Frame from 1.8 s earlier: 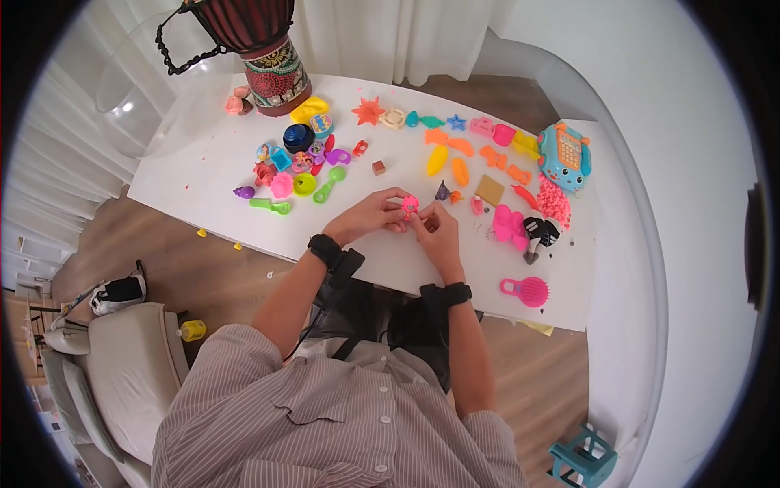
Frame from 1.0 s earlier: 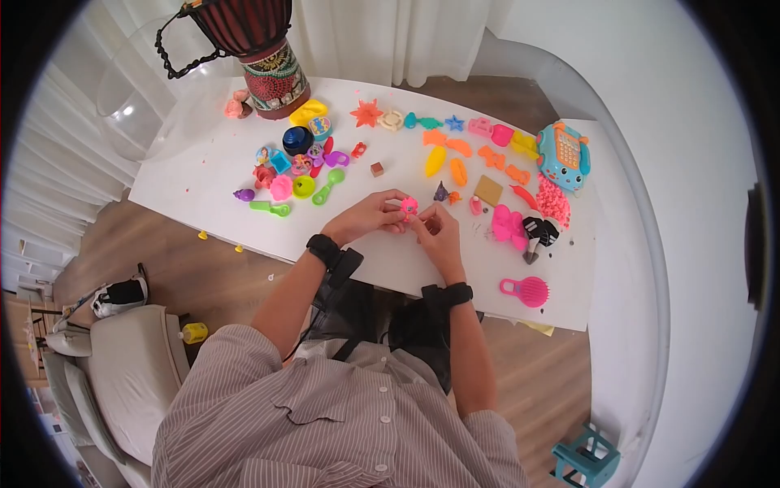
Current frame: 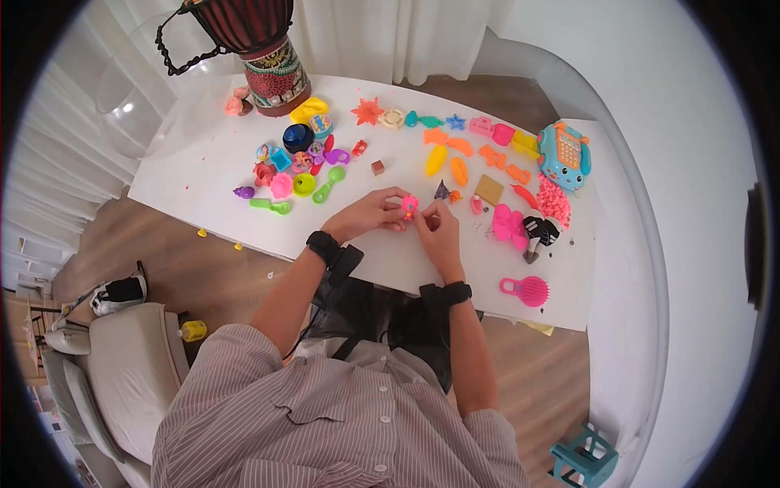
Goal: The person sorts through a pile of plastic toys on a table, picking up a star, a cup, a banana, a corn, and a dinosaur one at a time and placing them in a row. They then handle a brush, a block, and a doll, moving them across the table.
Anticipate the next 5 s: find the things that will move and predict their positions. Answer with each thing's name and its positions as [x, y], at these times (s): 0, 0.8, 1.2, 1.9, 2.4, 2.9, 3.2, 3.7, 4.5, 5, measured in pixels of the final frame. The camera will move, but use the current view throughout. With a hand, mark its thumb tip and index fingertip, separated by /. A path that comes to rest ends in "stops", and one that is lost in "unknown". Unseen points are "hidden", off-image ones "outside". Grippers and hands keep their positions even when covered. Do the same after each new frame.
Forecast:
small pink toy figure: [409, 204] [409, 204] [409, 203] [409, 202] [410, 203] [429, 187] stops
small brown block: [378, 167] [378, 167] [378, 167] [378, 167] [378, 167] [378, 167] [378, 167] [378, 167] [393, 167] [411, 146]
left hand: [407, 211]/[414, 204] [406, 212]/[413, 204] [406, 212]/[413, 205] [406, 211]/[412, 204] [408, 211]/[414, 203] [428, 192]/[433, 180] [416, 192]/[429, 181] [413, 192]/[431, 180] [392, 173]/[389, 163] [408, 148]/[408, 141]

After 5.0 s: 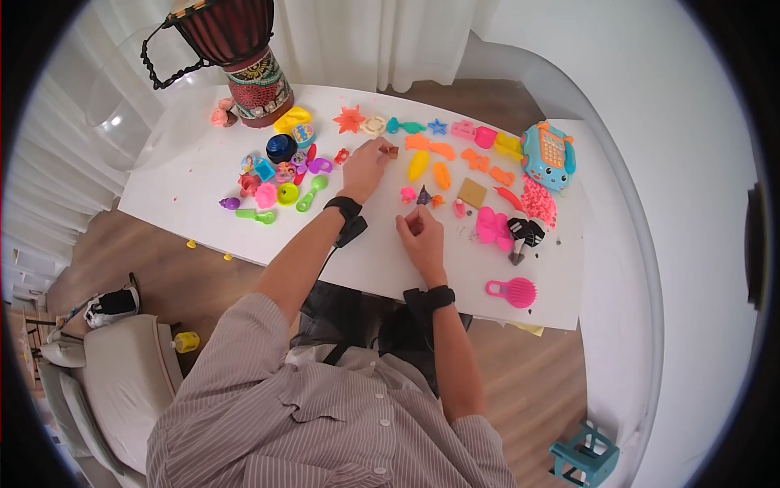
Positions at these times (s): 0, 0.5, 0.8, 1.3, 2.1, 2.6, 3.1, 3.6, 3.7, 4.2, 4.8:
small red toy: [341, 156] [341, 156] [341, 156] [344, 151] [392, 171] [390, 162] stops
purple plastic toy with loop: [319, 166] [319, 166] [319, 166] [319, 166] [319, 166] [319, 166] [319, 166] [327, 165] [332, 163] [362, 158] [378, 189]
left hand: [389, 155]/[389, 148] [389, 157]/[391, 140] [398, 160]/[395, 147] [351, 154]/[347, 134] [385, 172]/[380, 175] [395, 170]/[386, 169] [325, 169]/[325, 153] [322, 174]/[318, 162] [326, 173]/[323, 161] [360, 175]/[362, 155] [367, 194]/[372, 189]

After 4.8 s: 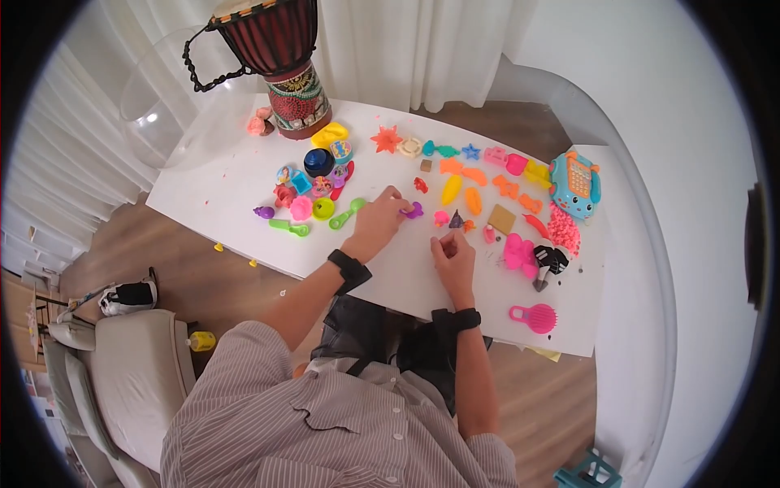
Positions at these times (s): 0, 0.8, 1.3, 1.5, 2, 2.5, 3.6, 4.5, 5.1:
purple toy mirror with sticker: [338, 174] [338, 174] [348, 173] [348, 172] [352, 169] [393, 209] stops
pink heart toy with sticker: [321, 185] [321, 185] [321, 185] [321, 185] [321, 185] [321, 185] [330, 186] [394, 179] [401, 174]
left hand: [402, 215]/[407, 210] [348, 189]/[344, 172] [348, 183]/[344, 170] [353, 181]/[348, 162] [349, 170]/[349, 161] [384, 216]/[381, 202] [333, 196]/[327, 175] [395, 189]/[391, 171] [401, 183]/[392, 160]

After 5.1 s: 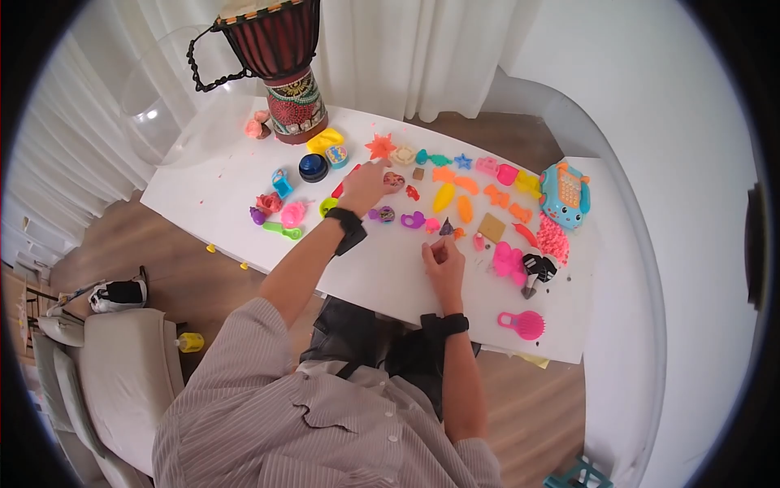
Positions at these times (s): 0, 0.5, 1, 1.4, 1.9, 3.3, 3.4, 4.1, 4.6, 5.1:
red plastic knife: [339, 189] [357, 179] [367, 181] stops
light blue round toy with label: [336, 155] [336, 155] [336, 155] [337, 155] [354, 145] stops
yellow plastic sand mold: [324, 140] [324, 140] [324, 140] [324, 140] [324, 140] [330, 143] [330, 143] [325, 134] [368, 207] [407, 266]
left hand: [393, 190]/[386, 168] [346, 185]/[341, 179] [349, 177]/[356, 173] [334, 167]/[345, 149] [347, 162]/[359, 143] [321, 150]/[321, 146] [322, 151]/[322, 146] [323, 148]/[317, 143] [354, 219]/[351, 212] [389, 281]/[390, 273]

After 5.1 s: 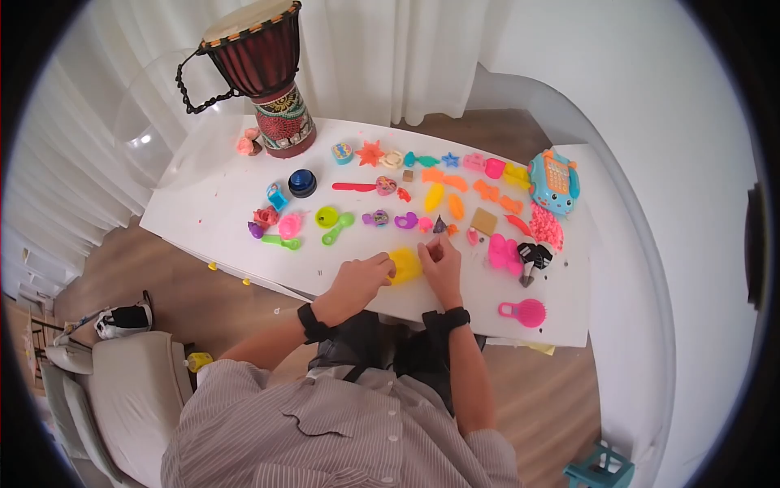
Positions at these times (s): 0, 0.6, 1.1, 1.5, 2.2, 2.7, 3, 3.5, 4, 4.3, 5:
yellow plastic sand mold: [403, 265] [451, 283] [476, 286] [468, 286] [469, 286] [470, 282] [472, 281] [483, 288] stops
green plastic scoop: [338, 228] [338, 228] [338, 228] [338, 228] [342, 240] [429, 273] [437, 269] [439, 269] [433, 265] stops
left hand: [387, 281]/[388, 273] [435, 292]/[439, 288] [454, 295]/[462, 290] [412, 271]/[411, 253] [332, 246]/[331, 240] [416, 275]/[418, 270] [426, 274]/[427, 267] [428, 274]/[427, 266] [428, 272]/[424, 263] [429, 272]/[423, 261] [317, 233]/[313, 209]
right hand: [421, 244]/[430, 252] [453, 271]/[462, 276] [473, 288]/[480, 293] [475, 284]/[482, 289] [477, 283]/[484, 291] [480, 280]/[486, 287] [480, 281]/[486, 288] [448, 265]/[458, 267] [436, 262]/[448, 264] stops

